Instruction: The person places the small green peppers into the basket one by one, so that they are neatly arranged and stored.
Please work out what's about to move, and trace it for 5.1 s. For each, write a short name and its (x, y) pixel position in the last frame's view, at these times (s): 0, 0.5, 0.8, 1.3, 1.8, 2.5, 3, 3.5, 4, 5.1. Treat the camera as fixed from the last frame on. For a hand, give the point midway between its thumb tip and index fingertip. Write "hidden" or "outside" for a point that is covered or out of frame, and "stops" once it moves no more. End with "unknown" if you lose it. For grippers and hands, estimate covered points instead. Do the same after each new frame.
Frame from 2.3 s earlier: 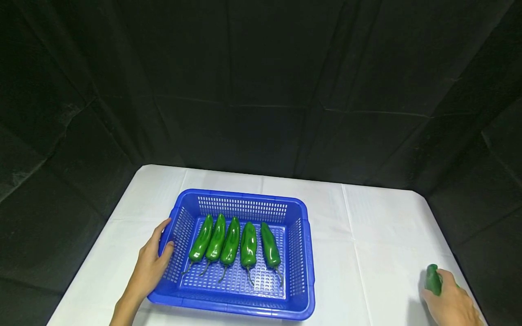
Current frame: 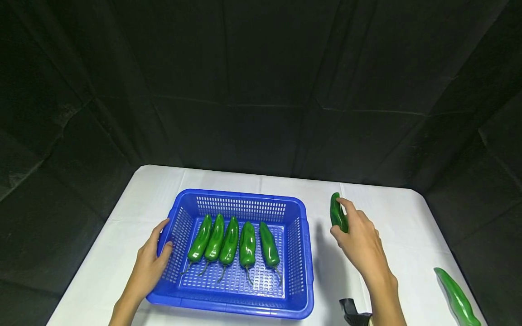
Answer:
dark green pepper: (339, 216) (323, 210) (307, 206) (284, 217) (277, 238) (275, 250) (280, 248) stops
slender green pepper: (269, 245) (269, 245) (269, 245) (269, 245) (269, 245) (258, 246) stops
right hand: (344, 209) (328, 204) (311, 201) (287, 211) (280, 224) (276, 235) (280, 223) (302, 212) (348, 221) (458, 281)

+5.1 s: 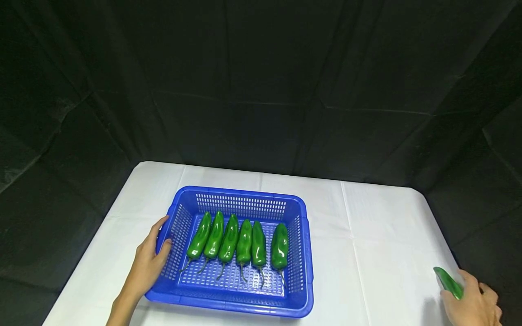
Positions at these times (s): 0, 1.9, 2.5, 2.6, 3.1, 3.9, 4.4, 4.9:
long curved green pepper: (456, 292) (455, 286) (443, 268) (441, 264) (415, 245) (361, 219) (329, 210) (305, 214)
right hand: (457, 281) (460, 284) (445, 264) (442, 261) (418, 239) (365, 211) (332, 201) (307, 203)

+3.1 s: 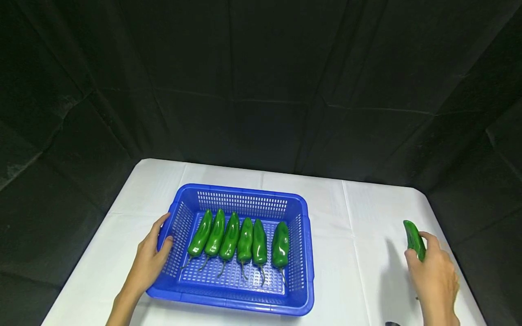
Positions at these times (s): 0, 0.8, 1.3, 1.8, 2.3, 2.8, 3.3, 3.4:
long curved green pepper: (417, 245) (362, 218) (330, 209) (306, 213) (283, 218) (273, 225) (268, 234) (268, 235)
right hand: (419, 239) (367, 210) (333, 200) (308, 202) (287, 207) (278, 214) (274, 221) (274, 222)

